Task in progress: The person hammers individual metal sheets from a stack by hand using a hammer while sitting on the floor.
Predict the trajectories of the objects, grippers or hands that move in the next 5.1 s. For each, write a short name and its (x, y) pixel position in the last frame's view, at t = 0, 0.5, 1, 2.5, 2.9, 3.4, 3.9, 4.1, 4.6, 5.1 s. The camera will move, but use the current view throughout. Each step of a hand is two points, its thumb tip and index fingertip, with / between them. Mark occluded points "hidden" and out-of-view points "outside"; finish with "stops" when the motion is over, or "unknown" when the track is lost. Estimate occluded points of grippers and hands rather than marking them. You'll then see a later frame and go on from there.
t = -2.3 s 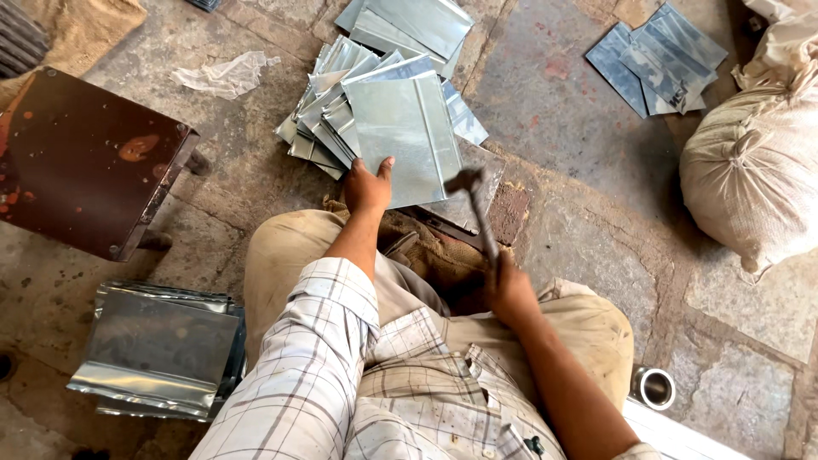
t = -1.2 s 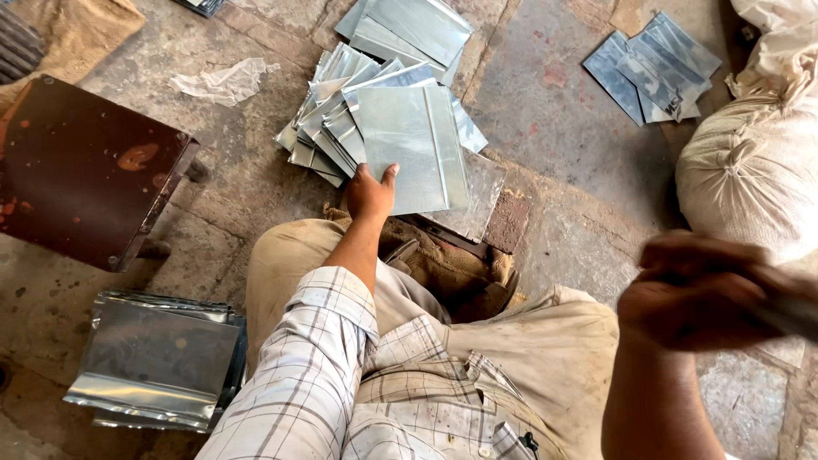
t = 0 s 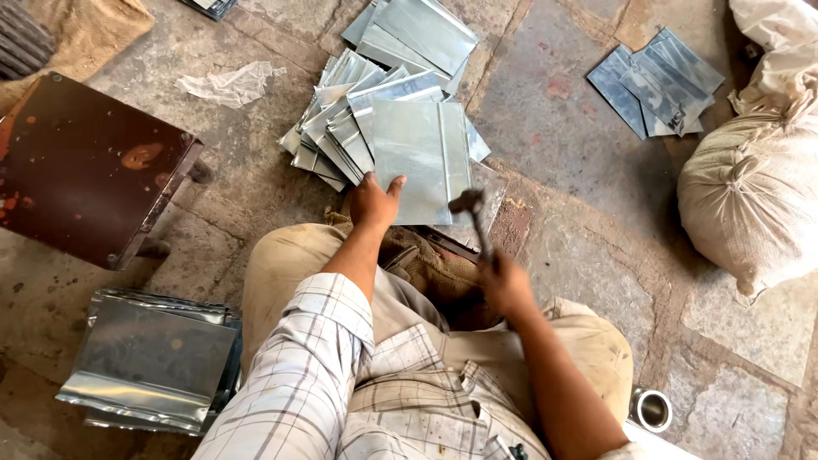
hammer: (477, 226) (739, 350) (662, 153) (670, 146) (487, 222) (781, 314) (591, 187) (776, 287) (524, 183) (509, 210)
ridged silver metal sheet: (421, 162) (424, 165) (425, 163) (432, 172) (433, 183) (433, 189) stops
left hand: (405, 177)/(373, 175) (407, 179)/(375, 181) (406, 180)/(374, 177) (410, 188)/(382, 186) (410, 195)/(382, 191) (410, 201)/(377, 185) (414, 205)/(378, 179) stops
right hand: (488, 257)/(490, 259) (692, 335)/(657, 284) (628, 230)/(602, 224) (636, 223)/(611, 227) (515, 256)/(502, 254) (666, 270)/(630, 248) (579, 235)/(556, 254) (746, 282)/(684, 265) (534, 225)/(532, 234) (520, 240)/(507, 248)

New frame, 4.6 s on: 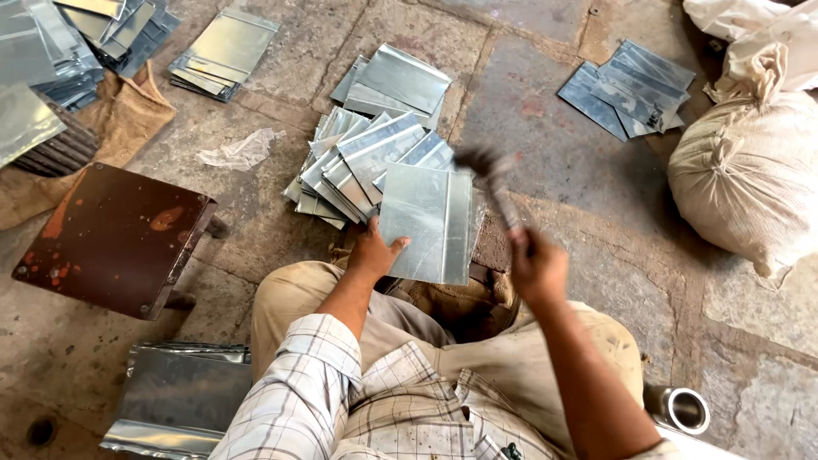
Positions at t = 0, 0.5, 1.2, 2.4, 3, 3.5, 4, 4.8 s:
hammer: (500, 198) (492, 225) (537, 240) (742, 139) (543, 169) (477, 224) (740, 167) (780, 236)
ridged silver metal sheet: (424, 224) (428, 223) (431, 232) (429, 242) stops
left hand: (408, 239)/(375, 214) (410, 240)/(375, 216) (413, 260)/(374, 218) (412, 264)/(375, 223) stops
right hand: (515, 235)/(517, 244) (506, 251)/(498, 261) (521, 256)/(517, 249) (621, 212)/(616, 201) (541, 222)/(544, 228) (495, 248)/(499, 250) (628, 230)/(612, 209) (638, 249)/(628, 217)

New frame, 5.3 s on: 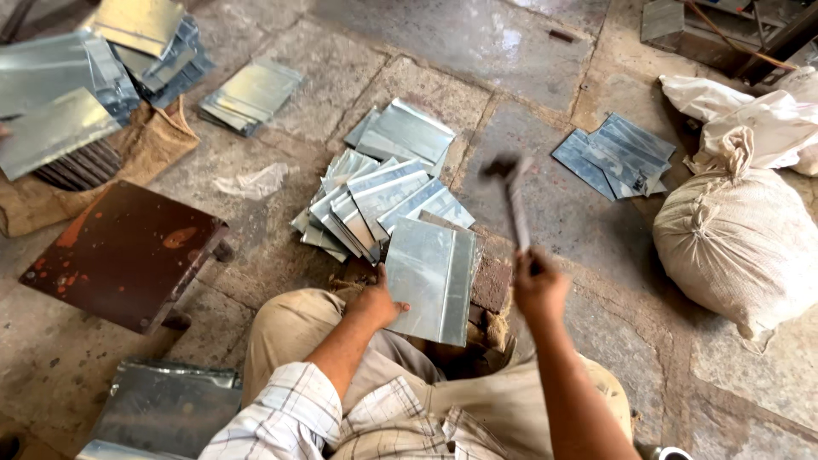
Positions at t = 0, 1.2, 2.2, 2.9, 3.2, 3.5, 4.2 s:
hammer: (515, 204) (526, 233) (516, 205) (492, 246) (507, 263) (524, 306) (518, 304)
ridged silver metal sheet: (428, 281) (428, 278) (427, 280) (426, 279) (431, 276) (447, 272) (427, 261)
left hand: (408, 306)/(377, 260) (407, 305)/(376, 259) (405, 305)/(376, 261) (407, 305)/(377, 262) (405, 292)/(386, 286) (419, 267)/(414, 274) (372, 229)/(363, 209)
right hand: (520, 255)/(520, 257) (514, 268)/(514, 264) (517, 258)/(522, 254) (500, 287)/(504, 280) (508, 301)/(501, 307) (507, 323)/(512, 331) (504, 327)/(509, 330)

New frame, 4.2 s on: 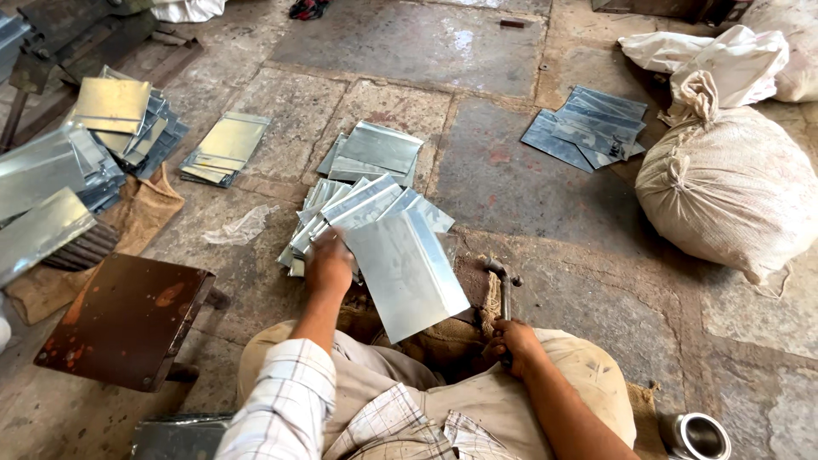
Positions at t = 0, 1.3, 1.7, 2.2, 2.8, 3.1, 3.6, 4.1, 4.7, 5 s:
hammer: (505, 296) (457, 277) (682, 313) (582, 185) (466, 266) (649, 256) (478, 237) (547, 308) (696, 295) (475, 263)
ridged silver metal sheet: (406, 273) (386, 247) (387, 247) (387, 248) (391, 247) (392, 247) (396, 246) (406, 254) (409, 262) (408, 262)
left hand: (347, 253)/(334, 236) (371, 262)/(356, 274) (374, 264)/(359, 275) (372, 263)/(357, 275) (374, 263)/(358, 273) (374, 262)/(359, 272) (377, 264)/(364, 274) (384, 267)/(370, 277) (386, 273)/(371, 282) (384, 273)/(372, 284)
right hand: (496, 321)/(501, 324) (480, 322)/(485, 318) (619, 293)/(620, 287) (544, 270)/(545, 267) (489, 328)/(488, 320) (649, 261)/(632, 244) (485, 276)/(489, 279) (491, 316)/(491, 315) (557, 285)/(550, 272) (486, 293)/(488, 308)

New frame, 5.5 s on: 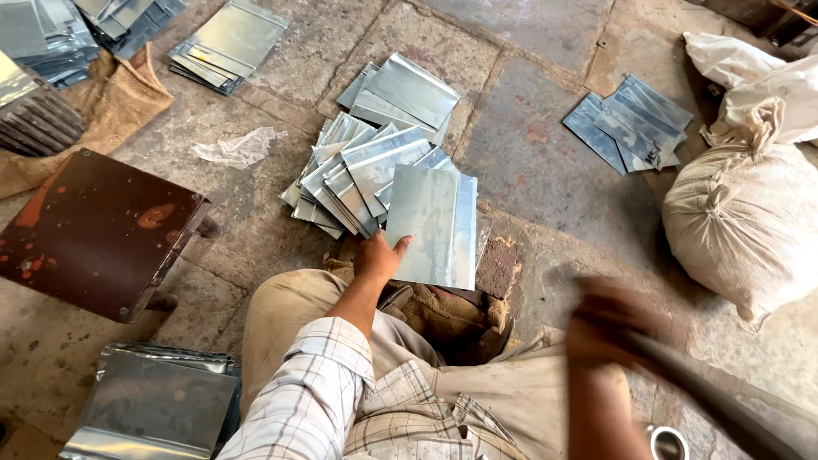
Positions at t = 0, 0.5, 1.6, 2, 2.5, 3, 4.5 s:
hammer: (716, 396) (756, 275) (471, 261) (790, 314) (528, 209) (538, 272) (474, 250)
ridged silver metal sheet: (432, 226) (431, 229) (430, 236) (429, 239) (426, 240) (427, 244) (424, 251)
left hand: (411, 238)/(383, 239) (409, 239)/(382, 239) (406, 245)/(380, 248) (410, 254)/(375, 227) (410, 268)/(374, 219) (409, 272)/(375, 223) (404, 282)/(383, 227)
right hand: (517, 292)/(516, 301) (746, 309)/(700, 270) (507, 283)/(501, 290) (763, 320)/(711, 297) (525, 261)/(525, 273) (534, 309)/(524, 295) (491, 286)/(492, 290)

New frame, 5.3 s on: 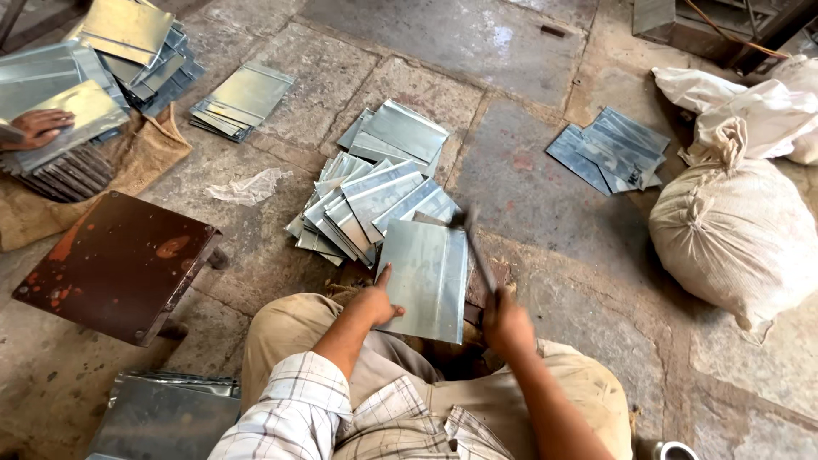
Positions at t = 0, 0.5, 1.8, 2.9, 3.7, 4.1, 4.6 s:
hammer: (477, 252) (728, 362) (572, 211) (495, 237) (484, 253) (684, 216) (519, 226)
ridged silver metal sheet: (422, 281) (425, 281) (427, 278) (427, 276) (431, 272) (429, 256) (423, 252)
left hand: (403, 310)/(385, 258) (406, 312)/(388, 258) (410, 310)/(392, 257) (411, 310)/(392, 261) (414, 302)/(393, 259) (412, 285)/(375, 256) (406, 277)/(378, 270)
right hand: (491, 300)/(496, 296) (595, 282)/(586, 275) (541, 266)/(548, 265) (509, 261)/(505, 252) (486, 283)/(487, 288) (604, 262)/(591, 237) (522, 275)/(524, 266)

